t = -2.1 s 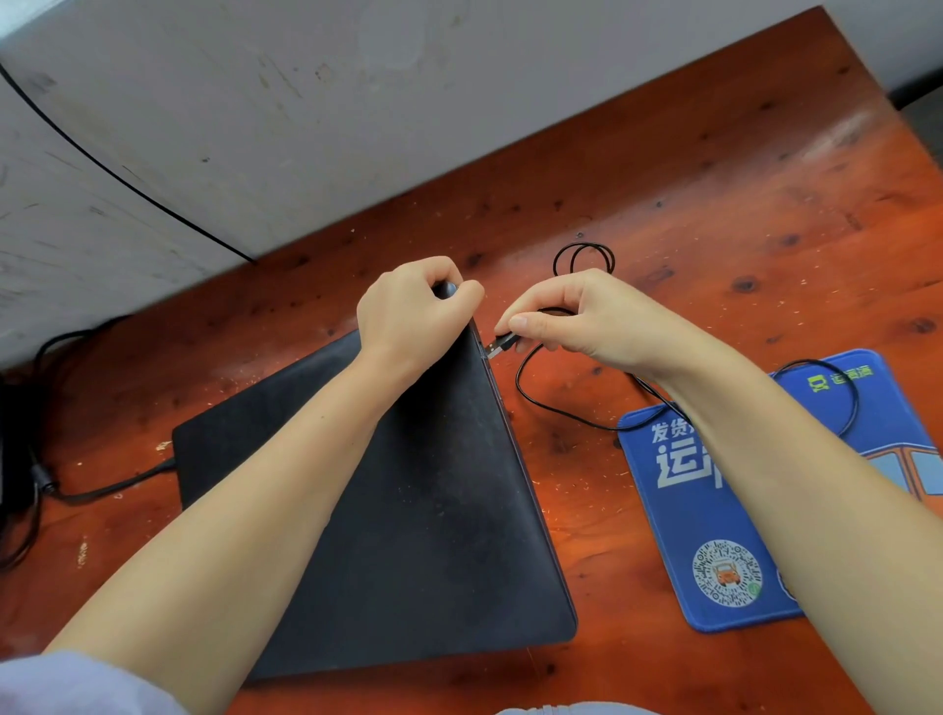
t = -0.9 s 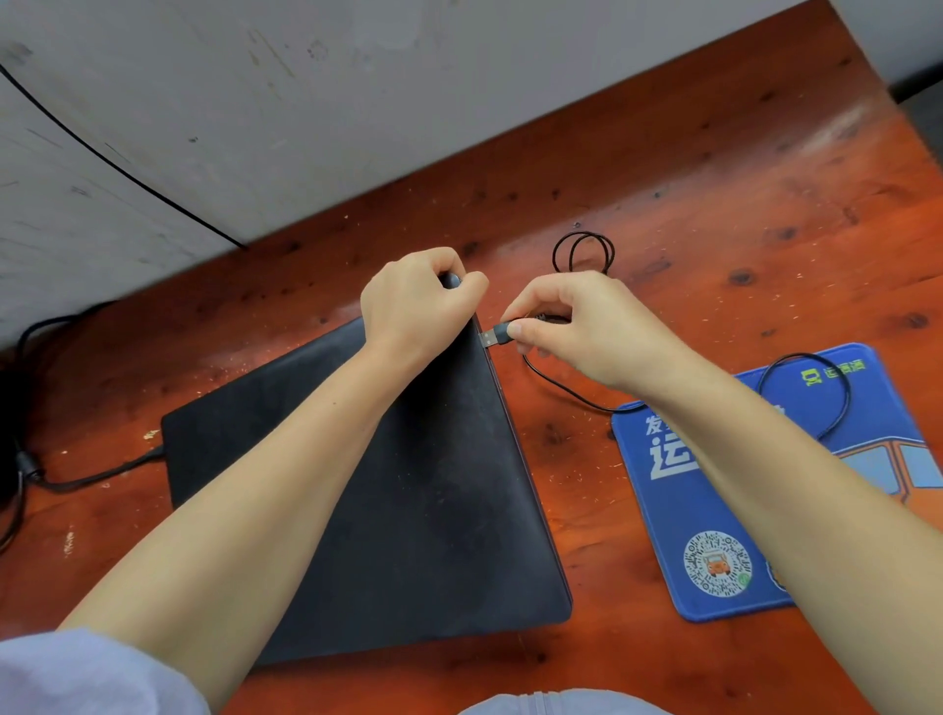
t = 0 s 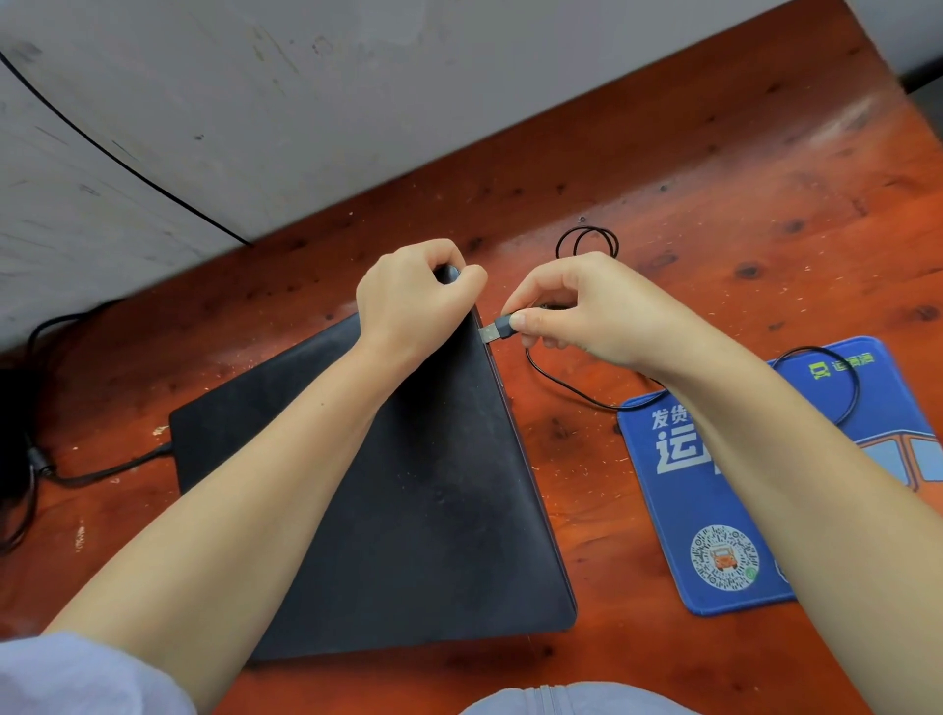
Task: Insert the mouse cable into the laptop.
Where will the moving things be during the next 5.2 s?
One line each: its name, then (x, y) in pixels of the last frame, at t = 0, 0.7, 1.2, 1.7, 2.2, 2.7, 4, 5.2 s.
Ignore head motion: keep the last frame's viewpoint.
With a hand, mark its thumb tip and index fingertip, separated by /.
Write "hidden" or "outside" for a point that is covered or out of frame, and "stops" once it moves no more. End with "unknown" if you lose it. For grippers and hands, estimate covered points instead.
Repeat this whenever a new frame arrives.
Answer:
black Dell laptop: (383, 481) (386, 480) (359, 494) (338, 513) (328, 522) (331, 523) (335, 528) (355, 471)
black mouse cable with USB plug: (501, 327) (506, 330) (485, 313) (450, 321) (445, 314) (456, 322) (474, 338) (529, 338)
left hand: (466, 271)/(467, 287) (470, 271)/(470, 292) (428, 258)/(435, 287) (388, 252)/(395, 280) (386, 248)/(394, 276) (396, 251)/(401, 283) (421, 261)/(423, 296) (488, 284)/(481, 308)
right hand: (510, 317)/(501, 323) (508, 319)/(499, 325) (494, 303)/(474, 302) (450, 319)/(422, 315) (432, 314)/(411, 304) (446, 327)/(419, 314) (452, 314)/(500, 358) (597, 316)/(606, 307)

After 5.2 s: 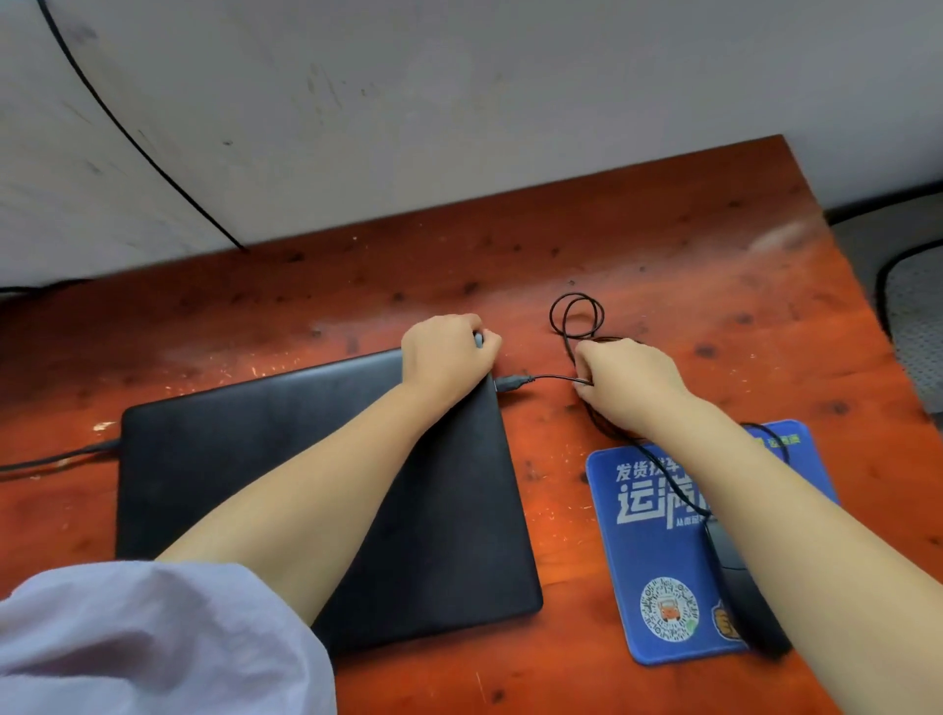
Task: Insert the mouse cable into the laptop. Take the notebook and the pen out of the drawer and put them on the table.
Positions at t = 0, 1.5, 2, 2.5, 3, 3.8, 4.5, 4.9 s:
black Dell laptop: (324, 494) outside outside hidden hidden hidden hidden hidden
left hand: (481, 327)/(470, 348) outside outside outside outside outside outside outside
right hand: (576, 371)/(585, 364) outside outside outside outside outside outside outside

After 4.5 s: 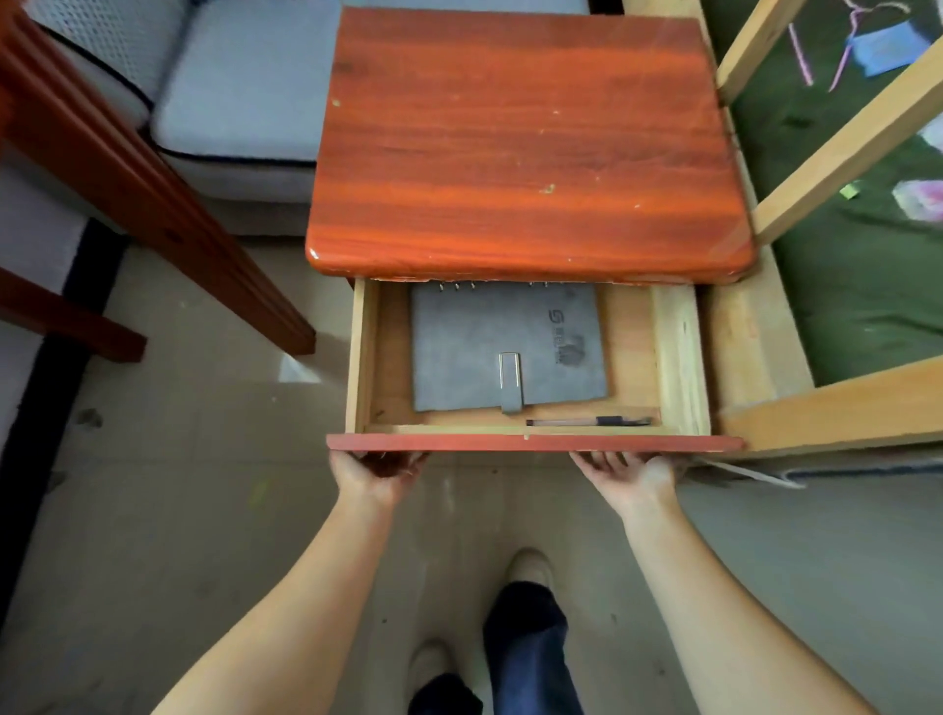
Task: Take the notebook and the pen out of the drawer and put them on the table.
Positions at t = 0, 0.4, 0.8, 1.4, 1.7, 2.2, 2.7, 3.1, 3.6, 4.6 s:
wooden drawer with red front: (528, 376) (524, 387) (531, 379) (531, 366) (528, 361) (526, 365) (523, 356) (525, 355) (519, 363) (523, 363)
black and clear pen: (589, 422) (589, 422) (589, 422) (589, 422) (589, 422) (589, 422) (589, 422) (589, 422) (589, 422) (576, 380)
left hand: (352, 430)/(383, 407) (361, 432)/(388, 410) (374, 434)/(389, 413) (369, 406)/(397, 385) (368, 398)/(388, 384) (369, 388)/(382, 378) (401, 395)/(397, 389) (399, 398)/(402, 392) (410, 412)/(416, 411) (438, 354)/(408, 347)
right hand: (644, 439)/(614, 420) (643, 423)/(620, 403) (644, 418)/(618, 399) (652, 407)/(611, 394) (631, 391)/(604, 374) (637, 389)/(608, 369) (662, 414)/(631, 405) (624, 385)/(614, 391) (606, 411)/(603, 411) (601, 378)/(598, 379)

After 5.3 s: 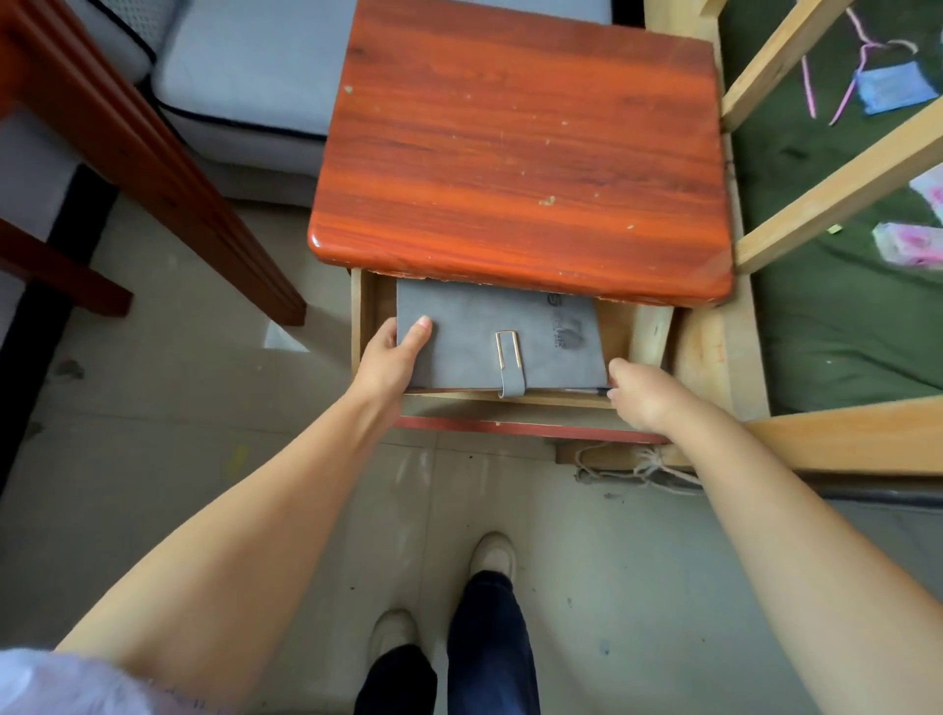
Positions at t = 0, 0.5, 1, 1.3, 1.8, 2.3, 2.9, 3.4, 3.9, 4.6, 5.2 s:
wooden drawer with red front: (508, 376) (508, 376) (506, 365) (510, 362) (514, 305) (524, 315) (524, 315) hidden hidden hidden hidden
gray ring-bound notebook: (501, 336) (384, 571) (416, 512) (426, 469) (430, 352) (434, 352) outside hidden hidden hidden hidden
black and clear pen: (601, 391) (667, 526) (581, 466) (593, 464) (600, 345) (606, 348) (471, 543) hidden hidden hidden hidden
left hand: (431, 317)/(433, 320) (263, 567)/(311, 513) (427, 477)/(422, 461) (420, 455)/(420, 433) (425, 342)/(430, 313) (425, 332)/(415, 315) outside unknown
right hand: (612, 390)/(619, 395) (620, 500)/(625, 524) (549, 459)/(559, 435) (560, 463)/(567, 426) (561, 362)/(576, 319) (580, 337)/(567, 314) (417, 458)/(411, 451) unknown

